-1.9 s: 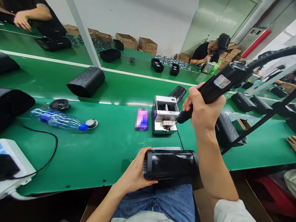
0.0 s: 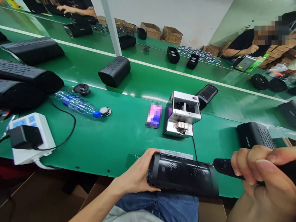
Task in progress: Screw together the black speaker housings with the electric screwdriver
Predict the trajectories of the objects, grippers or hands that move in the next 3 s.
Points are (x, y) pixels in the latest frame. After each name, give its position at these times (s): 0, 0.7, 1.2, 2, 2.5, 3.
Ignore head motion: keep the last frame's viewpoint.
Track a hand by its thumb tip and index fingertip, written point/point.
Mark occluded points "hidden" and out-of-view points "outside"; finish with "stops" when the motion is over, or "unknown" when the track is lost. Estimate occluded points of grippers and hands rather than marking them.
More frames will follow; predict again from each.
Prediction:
black electric screwdriver: (261, 171) hidden (293, 95) hidden outside outside
black speaker housing: (183, 176) (181, 174) (179, 172) (175, 172) stops
left hand: (161, 191)/(162, 153) (158, 185)/(160, 151) (157, 183)/(159, 150) (155, 178)/(157, 150) unknown

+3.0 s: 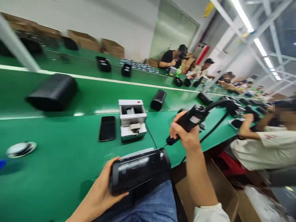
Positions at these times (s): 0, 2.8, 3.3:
black electric screwdriver: (187, 123) hidden (162, 98)
left hand: (120, 189)/(117, 162) (130, 193)/(117, 159) (129, 195)/(117, 158)

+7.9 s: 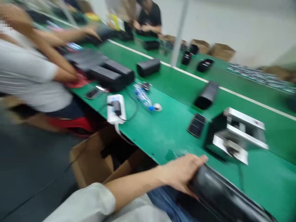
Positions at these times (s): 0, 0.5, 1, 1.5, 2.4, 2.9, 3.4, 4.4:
black speaker housing: (227, 197) (223, 193) (219, 189) (216, 189) (216, 188) (214, 187) (211, 186) (217, 188)

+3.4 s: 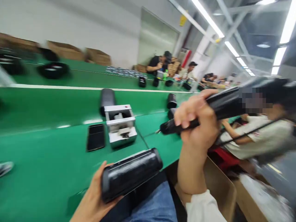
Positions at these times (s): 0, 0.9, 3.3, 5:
black electric screwdriver: (217, 108) (170, 155) hidden (149, 111)
left hand: (117, 187)/(108, 162) (119, 195)/(104, 164) (100, 136)/(101, 139) (117, 200)/(107, 167)
right hand: (188, 98)/(198, 98) (174, 153)/(176, 147) unknown

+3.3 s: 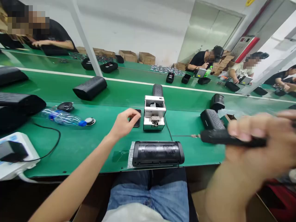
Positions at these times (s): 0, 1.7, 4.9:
black electric screwdriver: hidden (186, 97) (171, 83)
left hand: (141, 115)/(141, 118) (142, 169)/(140, 141) (142, 170)/(141, 141)

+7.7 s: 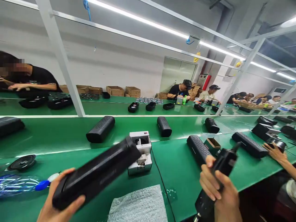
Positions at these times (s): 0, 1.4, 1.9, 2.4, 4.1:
black electric screwdriver: (215, 184) (191, 179) (216, 201) (215, 182) (120, 147)
black speaker housing: (97, 175) (138, 125) stops
black speaker housing: (164, 126) hidden (156, 170) (148, 200) (152, 214)
right hand: (217, 170)/(212, 169) (188, 176)/(182, 177) (211, 206)/(208, 205) (226, 174)/(224, 162) (99, 154)/(110, 150)

